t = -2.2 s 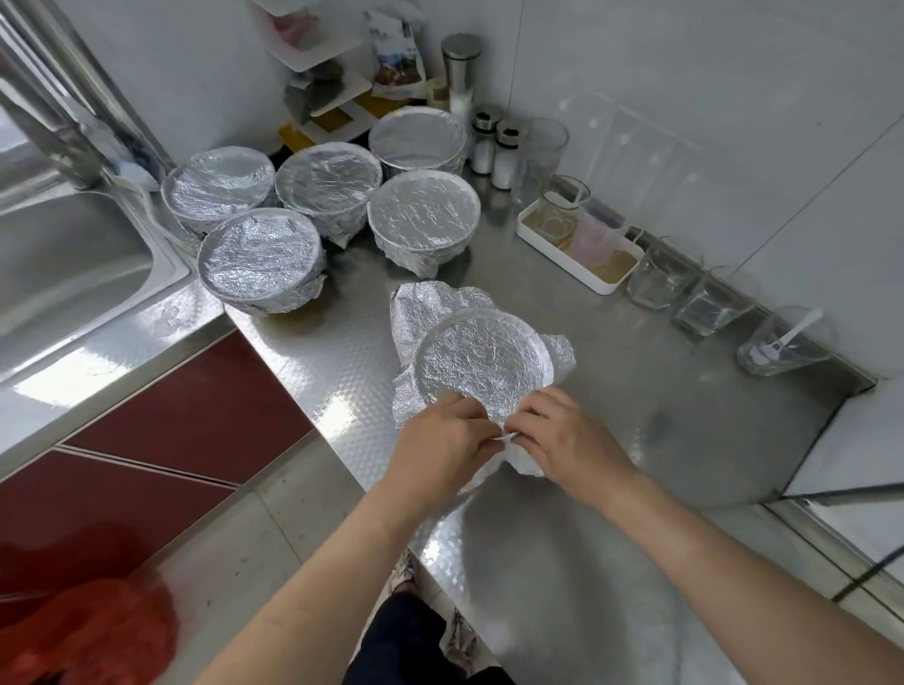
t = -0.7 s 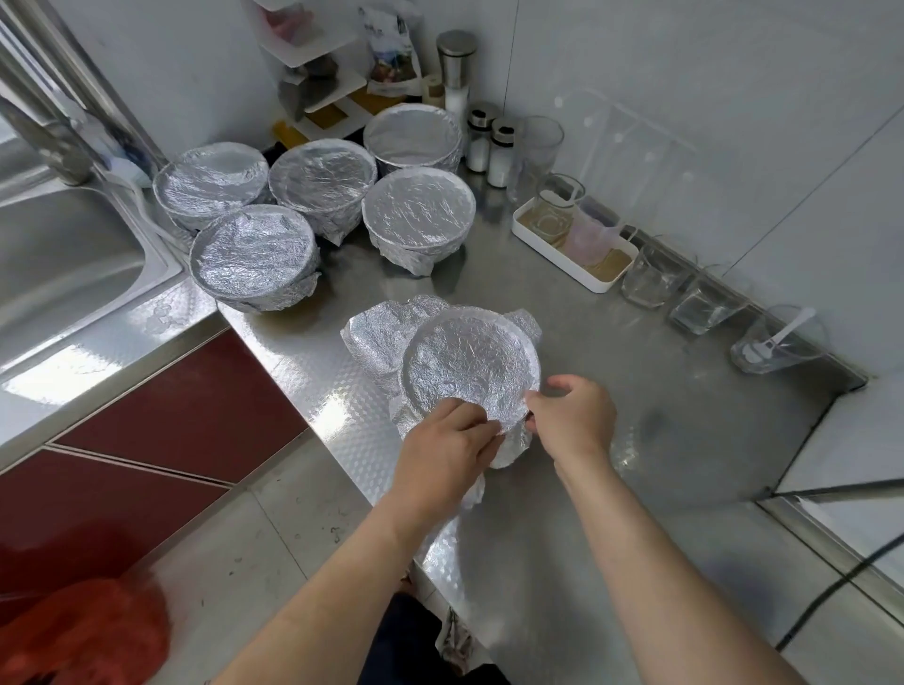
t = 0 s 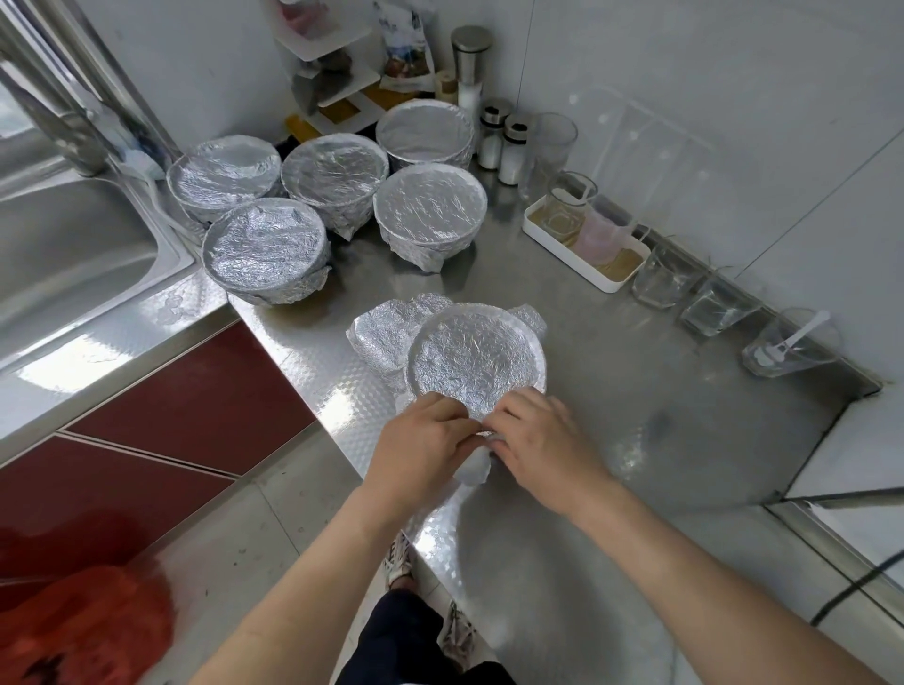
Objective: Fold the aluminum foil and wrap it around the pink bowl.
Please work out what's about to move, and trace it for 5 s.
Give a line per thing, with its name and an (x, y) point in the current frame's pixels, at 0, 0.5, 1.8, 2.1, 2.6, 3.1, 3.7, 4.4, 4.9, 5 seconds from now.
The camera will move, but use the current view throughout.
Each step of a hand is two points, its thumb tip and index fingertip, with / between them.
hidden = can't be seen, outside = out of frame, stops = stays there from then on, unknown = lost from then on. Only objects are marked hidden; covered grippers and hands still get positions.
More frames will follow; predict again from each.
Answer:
foil-covered bowl: (476, 364) (483, 368) (487, 368) (488, 369) (482, 369) (487, 371) (483, 365) (482, 365) (462, 380) (463, 380)
left hand: (488, 432)/(476, 434) (526, 434)/(513, 438) (509, 438)/(506, 433) (483, 434)/(476, 440) (505, 437)/(488, 448) (499, 440)/(490, 444) (525, 419)/(508, 435) (514, 429)/(501, 437) (526, 426)/(513, 429) (520, 427)/(511, 433)
right hand: (489, 440)/(493, 434) (542, 439)/(525, 428) (533, 434)/(524, 421) (497, 447)/(504, 442) (525, 432)/(520, 440) (509, 443)/(512, 436) (529, 421)/(528, 423) (533, 419)/(525, 426) (548, 406)/(545, 381) (538, 409)/(536, 382)

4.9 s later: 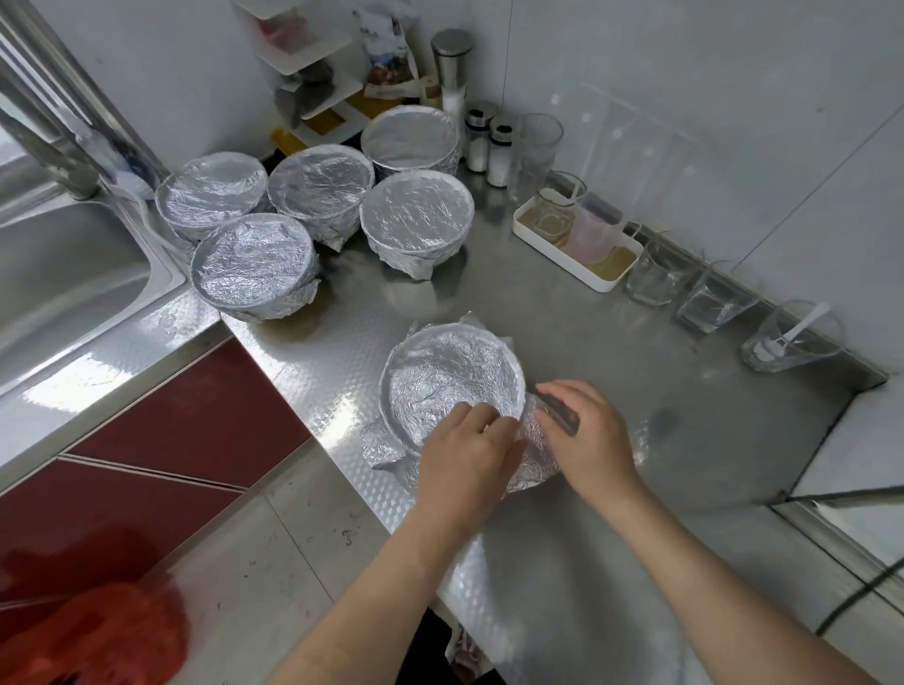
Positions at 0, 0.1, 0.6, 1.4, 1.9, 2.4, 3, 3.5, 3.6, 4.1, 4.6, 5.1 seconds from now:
foil-covered bowl: (452, 390) (453, 390) (451, 389) (445, 386) (453, 403) (452, 408) (456, 410) (455, 407) (455, 407) (454, 409) (459, 421) (456, 424)
left hand: (517, 434)/(505, 438) (511, 436)/(503, 442) (518, 422)/(512, 431) (501, 389)/(501, 397) (395, 367)/(396, 352) (395, 374)/(390, 346) (388, 381)/(384, 355) (393, 386)/(385, 359) (393, 387)/(383, 361) (393, 392)/(379, 365) (392, 387)/(381, 371) (388, 377)/(394, 362)
right hand: (540, 412)/(537, 388) (530, 416)/(528, 389) (524, 402)/(506, 396) (527, 392)/(515, 381) (517, 380)/(516, 403) (516, 380)/(517, 406) (520, 436)/(503, 386) (523, 399)/(511, 396) (519, 398)/(510, 394) (532, 388)/(510, 395) (525, 374)/(510, 377) (511, 375)/(493, 394)

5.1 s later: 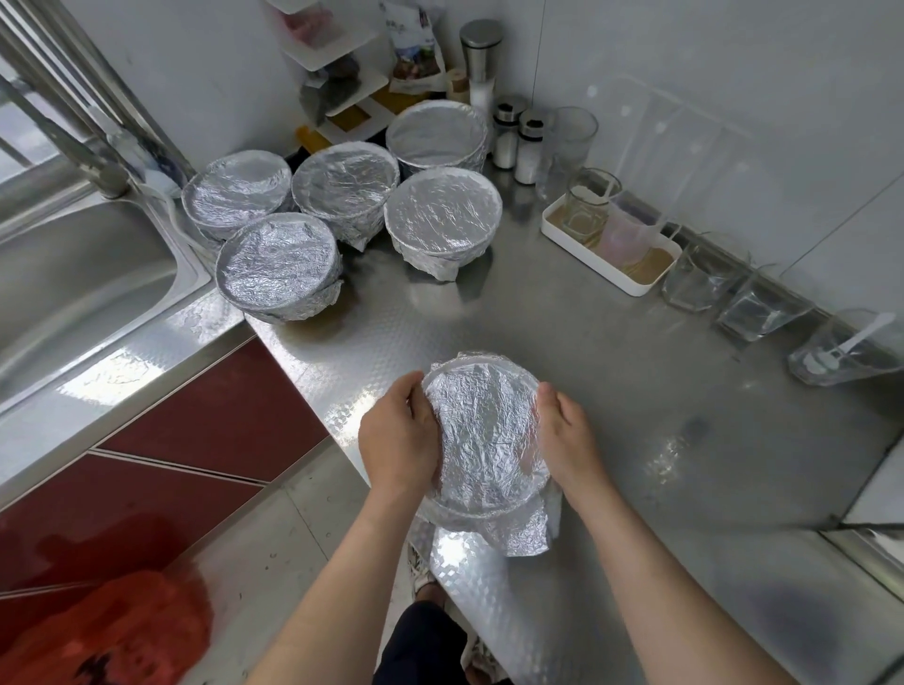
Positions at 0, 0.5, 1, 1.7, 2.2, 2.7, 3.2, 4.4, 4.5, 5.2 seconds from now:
foil-covered bowl: (482, 435) (485, 446) (478, 440) (481, 438) (479, 436) (482, 437) (481, 445) (455, 403) stops
left hand: (413, 384)/(419, 368) (447, 365)/(457, 382) (421, 374)/(427, 365) (419, 399)/(410, 372) (416, 401)/(407, 371) (433, 368)/(437, 360) (460, 357)/(465, 367) (384, 377)/(386, 355) (385, 378)/(384, 357) (378, 389)/(379, 366)
right hand: (541, 384)/(521, 404) (517, 378)/(504, 375) (548, 439)/(532, 385) (555, 419)/(544, 402) (542, 404)/(533, 398) (517, 360)/(506, 361) (492, 358)/(481, 356) (522, 378)/(511, 366) (519, 379)/(511, 366) (516, 388)/(510, 364)

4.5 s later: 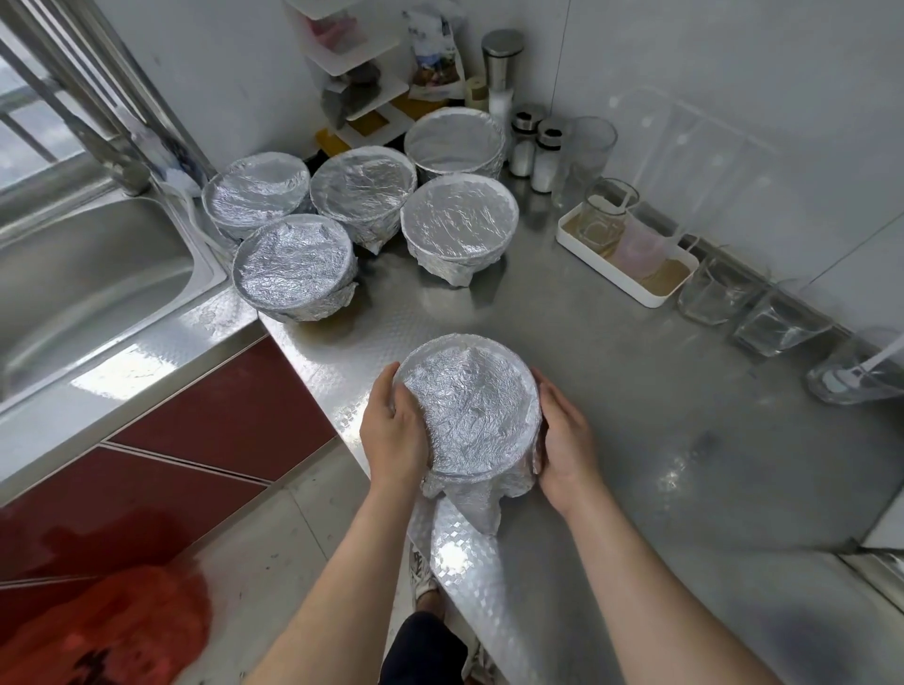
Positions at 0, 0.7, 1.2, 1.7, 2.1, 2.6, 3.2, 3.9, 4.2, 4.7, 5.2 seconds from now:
foil-covered bowl: (468, 408) (467, 412) (466, 415) (474, 427) (453, 430) (454, 424) (453, 423) (460, 422) (461, 421) (458, 429) (460, 438)
left hand: (397, 382)/(397, 361) (390, 392)/(391, 369) (393, 400)/(395, 378) (413, 382)/(401, 362) (374, 409)/(389, 397) (373, 410)/(373, 397) (372, 413)/(375, 399) (380, 392)/(361, 371) (386, 378)/(410, 404) (374, 396)/(371, 377) (390, 388)/(408, 408)
right hand: (532, 387)/(524, 374) (528, 396)/(523, 372) (534, 370)/(516, 374) (531, 368)/(523, 355) (518, 376)/(504, 366) (535, 435)/(508, 392) (507, 448)/(506, 401) (544, 411)/(542, 397) (534, 410)/(536, 399) (542, 377)/(538, 363) (509, 377)/(497, 374)

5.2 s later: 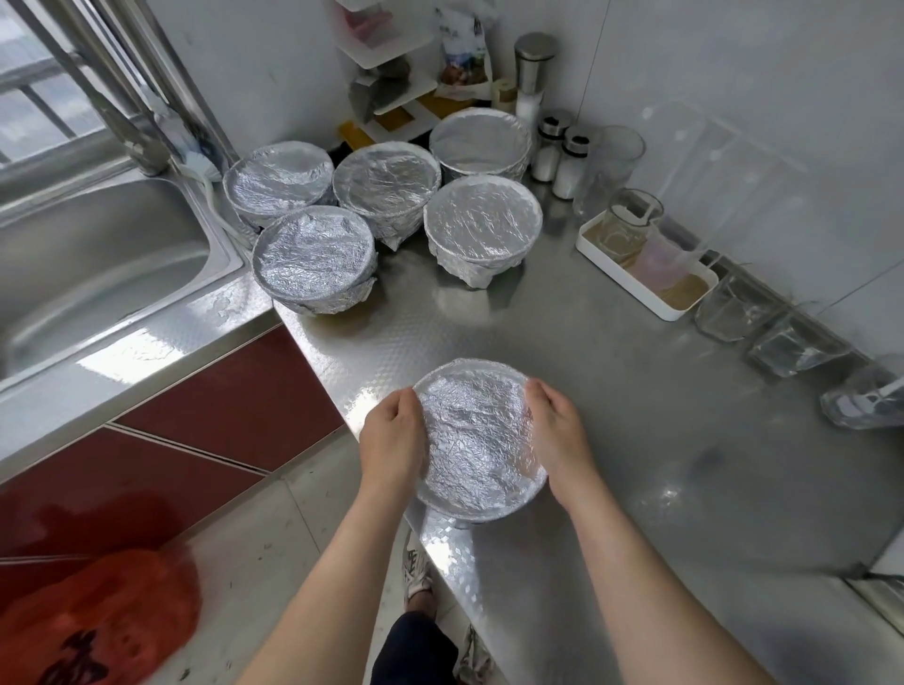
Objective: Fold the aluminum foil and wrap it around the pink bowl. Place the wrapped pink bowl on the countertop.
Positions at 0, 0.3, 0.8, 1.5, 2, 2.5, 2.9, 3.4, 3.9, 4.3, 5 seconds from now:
foil-covered bowl: (476, 439) (474, 438) (475, 403) (476, 399) (472, 399) (471, 400) (459, 394) (459, 394) (459, 394) (459, 394) (427, 345)
left hand: (408, 385)/(426, 406) (457, 360)/(469, 358) (396, 383)/(416, 395) (406, 380)/(425, 393) (407, 381)/(419, 399) (407, 351)/(428, 347) (335, 313)/(351, 320) (303, 292)/(331, 302) (391, 314)/(395, 332) (410, 334)/(419, 340) (371, 300)/(380, 312)
right hand: (528, 381)/(514, 377) (521, 368)/(499, 372) (576, 378)/(555, 372) (546, 372)/(527, 377) (535, 351)/(513, 360) (524, 351)/(516, 349) (539, 282)/(525, 292) (519, 249)/(510, 264) (510, 286)/(510, 306) (457, 309)/(472, 335) (418, 281)/(419, 285)

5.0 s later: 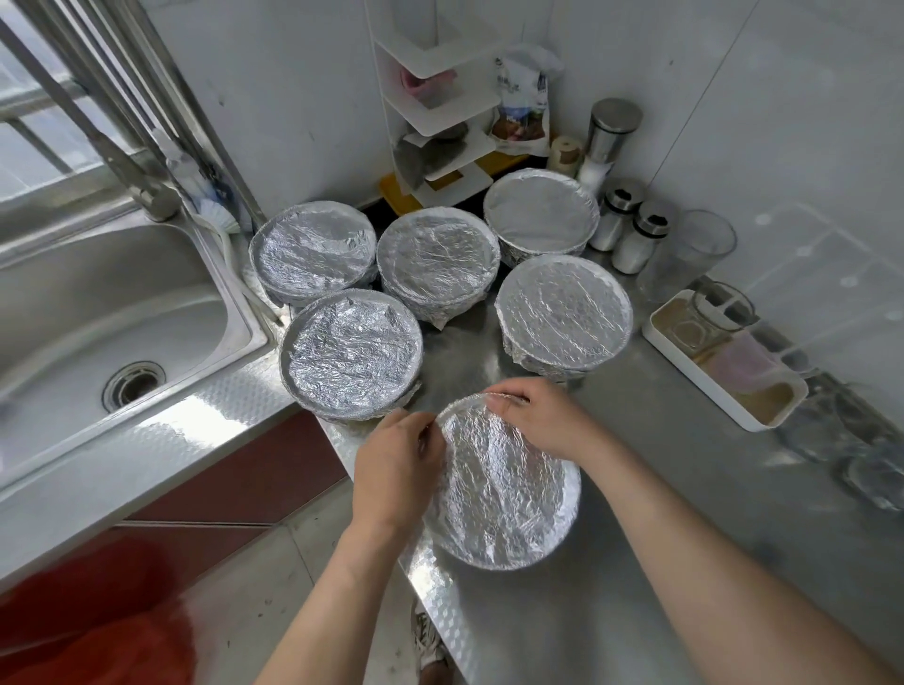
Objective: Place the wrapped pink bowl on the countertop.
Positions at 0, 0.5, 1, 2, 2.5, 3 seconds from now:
foil-covered bowl: (497, 482) (478, 424) (480, 427) (478, 428) (477, 425) (484, 424)
left hand: (431, 423)/(441, 435) (401, 410)/(420, 426) (405, 406)/(399, 427) (341, 404)/(341, 397) (430, 453)/(425, 423) (437, 451)/(443, 429)
right hand: (483, 396)/(478, 392) (543, 383)/(548, 415) (599, 354)/(587, 369) (553, 404)/(537, 415) (527, 439)/(508, 438) (533, 428)/(513, 423)

